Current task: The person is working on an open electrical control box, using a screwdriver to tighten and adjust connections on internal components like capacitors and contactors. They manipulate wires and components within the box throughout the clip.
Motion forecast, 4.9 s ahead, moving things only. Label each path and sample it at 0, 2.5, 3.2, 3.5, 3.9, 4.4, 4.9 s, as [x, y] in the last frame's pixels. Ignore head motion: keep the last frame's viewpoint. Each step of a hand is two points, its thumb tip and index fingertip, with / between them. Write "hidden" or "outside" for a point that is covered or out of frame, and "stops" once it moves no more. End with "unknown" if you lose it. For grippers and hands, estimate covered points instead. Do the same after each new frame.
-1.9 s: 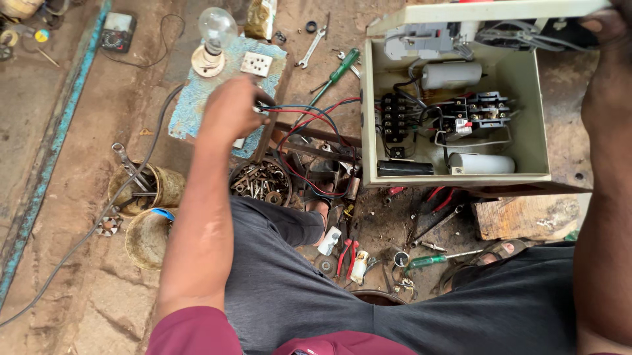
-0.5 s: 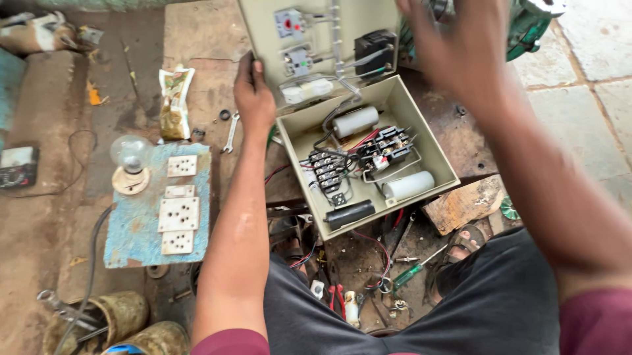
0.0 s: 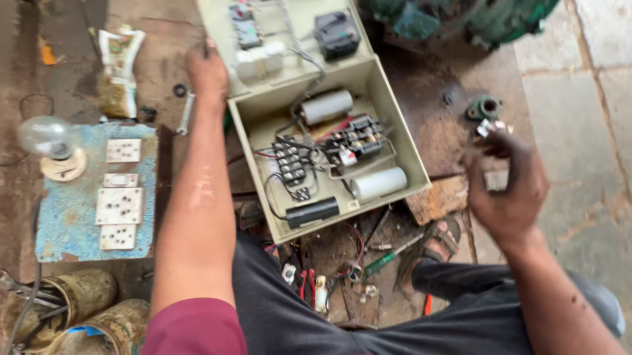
beige metal control box with hinged lid: [329, 148] [341, 143] stops
left hand: [206, 37]/[209, 45] [274, 140]/[280, 135] [303, 169]/[301, 159] [294, 189]/[288, 179] [190, 238]/[173, 227] [204, 152]/[193, 145] [224, 153]/[203, 147]
right hand: [464, 151]/[485, 131] [344, 243]/[362, 239] [425, 274]/[430, 280] [407, 283]/[411, 286] [539, 316]/[545, 319] [434, 154]/[431, 149] [430, 74]/[429, 72]

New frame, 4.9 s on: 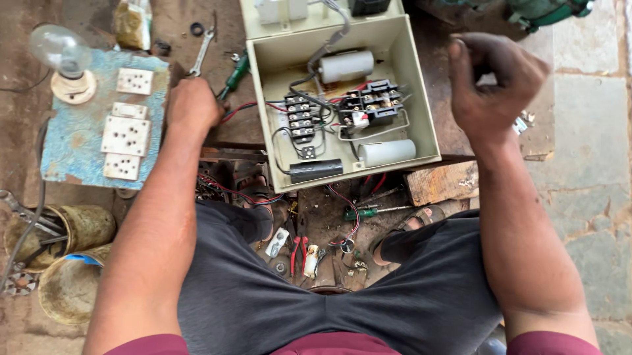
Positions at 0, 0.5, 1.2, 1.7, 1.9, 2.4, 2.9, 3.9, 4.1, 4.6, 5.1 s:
large green-handled screwdriver: [231, 82] [210, 34] [383, 78] [345, 98] [330, 101] [329, 97] [341, 97] [367, 98] [356, 100] [362, 112] [365, 111]
left hand: [225, 109]/[204, 99] [231, 63]/[214, 26] [393, 84]/[419, 58] [380, 93]/[403, 69] [384, 91]/[397, 76] [382, 91]/[393, 79] [382, 91]/[392, 83] [397, 81]/[403, 67] [397, 86]/[403, 74] [395, 94]/[404, 85] [389, 97]/[402, 87]
right hand: [460, 43]/[459, 41] [474, 33]/[467, 39] [440, 25]/outside [431, 34]/outside [434, 30]/outside [433, 27]/outside outside/[429, 19] [439, 31]/[450, 7] [440, 36]/[452, 5] [433, 42]/outside [434, 49]/[457, 6]

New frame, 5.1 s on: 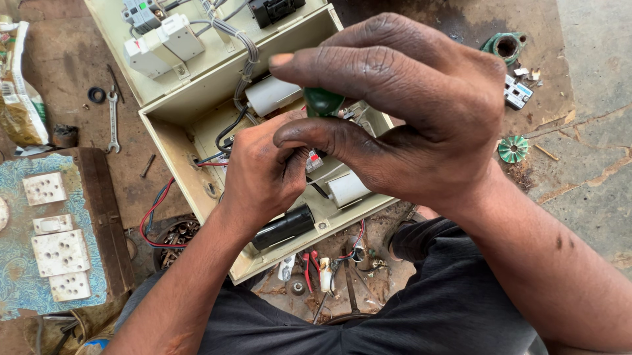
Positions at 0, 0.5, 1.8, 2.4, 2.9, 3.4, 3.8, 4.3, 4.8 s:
large green-handled screwdriver: [322, 104] hidden [338, 118] [355, 113] [356, 110] [387, 87] [428, 73] [412, 63] [359, 118]
left hand: [309, 142]/[319, 131] [311, 146]/[321, 131] [316, 176]/[288, 127] [310, 174]/[289, 126] [309, 173]/[280, 131] [305, 175]/[279, 134] [303, 181]/[281, 137] [309, 176]/[286, 123] [274, 177]/[261, 167]
right hand: [309, 134]/[315, 74] [295, 94]/[325, 127] [321, 121]/[323, 101] [339, 124]/[339, 99] [344, 121]/[343, 95] [371, 94]/[382, 63] [423, 85]/[425, 53] [409, 72]/[440, 10] [350, 145]/[385, 93]

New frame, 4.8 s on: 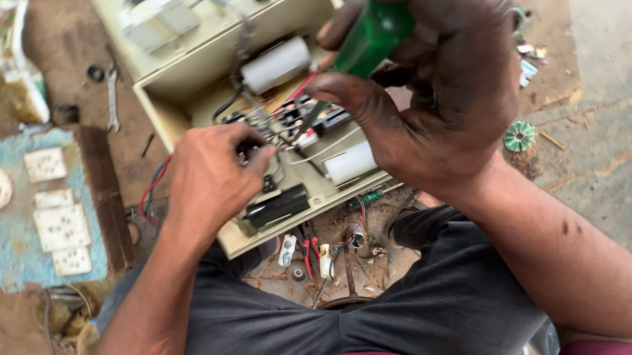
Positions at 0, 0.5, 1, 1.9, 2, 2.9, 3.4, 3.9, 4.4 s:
large green-handled screwdriver: [351, 65] [303, 94] [281, 106] [270, 120] [267, 118] [292, 106] [418, 83] [359, 89] [344, 94]
left hand: [270, 153]/[257, 142] [280, 154]/[278, 153] [284, 152]/[272, 155] [279, 152]/[274, 153] [279, 154]/[273, 154] [291, 160]/[287, 154] [283, 156]/[269, 144] [248, 167]/[247, 164] [282, 150]/[253, 108]
right hand: [343, 100]/[376, 30] [320, 94]/[329, 36] [302, 109]/[300, 57] [283, 108]/[281, 66] [282, 114]/[277, 66] [311, 101]/[328, 30] [348, 116]/[356, 44] [338, 116]/[329, 66] [349, 121]/[313, 63]

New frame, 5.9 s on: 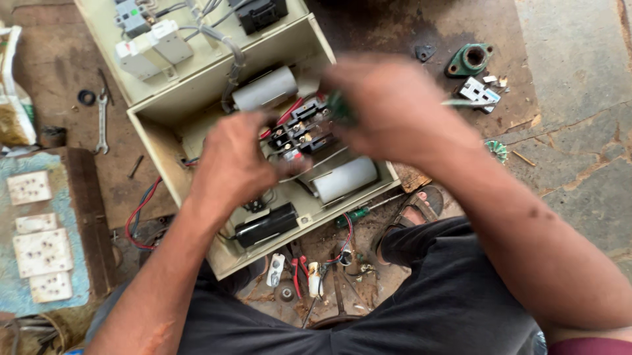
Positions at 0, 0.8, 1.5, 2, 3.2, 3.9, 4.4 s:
large green-handled screwdriver: [342, 106] [290, 64] [294, 69] [297, 67] [299, 82] [284, 83] [283, 73]
left hand: [306, 163]/[279, 113] [297, 118]/[296, 109] [291, 118]/[299, 106] [294, 122]/[289, 116] [300, 111]/[304, 89] [302, 111]/[298, 97] [300, 114]/[295, 94]
right hand: [312, 125]/[308, 78] [281, 97]/[291, 34] [278, 101]/[290, 51] [285, 95]/[298, 57] [288, 101]/[285, 55] [293, 98]/[278, 65] [305, 93]/[287, 53]

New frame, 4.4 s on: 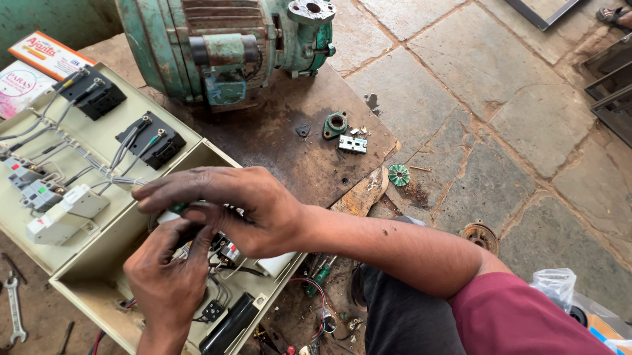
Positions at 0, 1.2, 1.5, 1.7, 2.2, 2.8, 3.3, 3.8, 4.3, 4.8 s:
large green-handled screwdriver: [176, 211] [198, 213] [211, 197] [213, 194] [237, 172] [267, 154] [265, 153] [270, 154] stops
left hand: [210, 229]/[200, 216] [241, 260]/[203, 240] [238, 261]/[202, 247] stops
right hand: [188, 223]/[159, 209] [190, 226]/[177, 208] [201, 204]/[193, 187] [209, 186]/[209, 163] [237, 156]/[247, 139] [265, 136]/[282, 115] [266, 139]/[282, 119] [270, 137]/[286, 120] stops

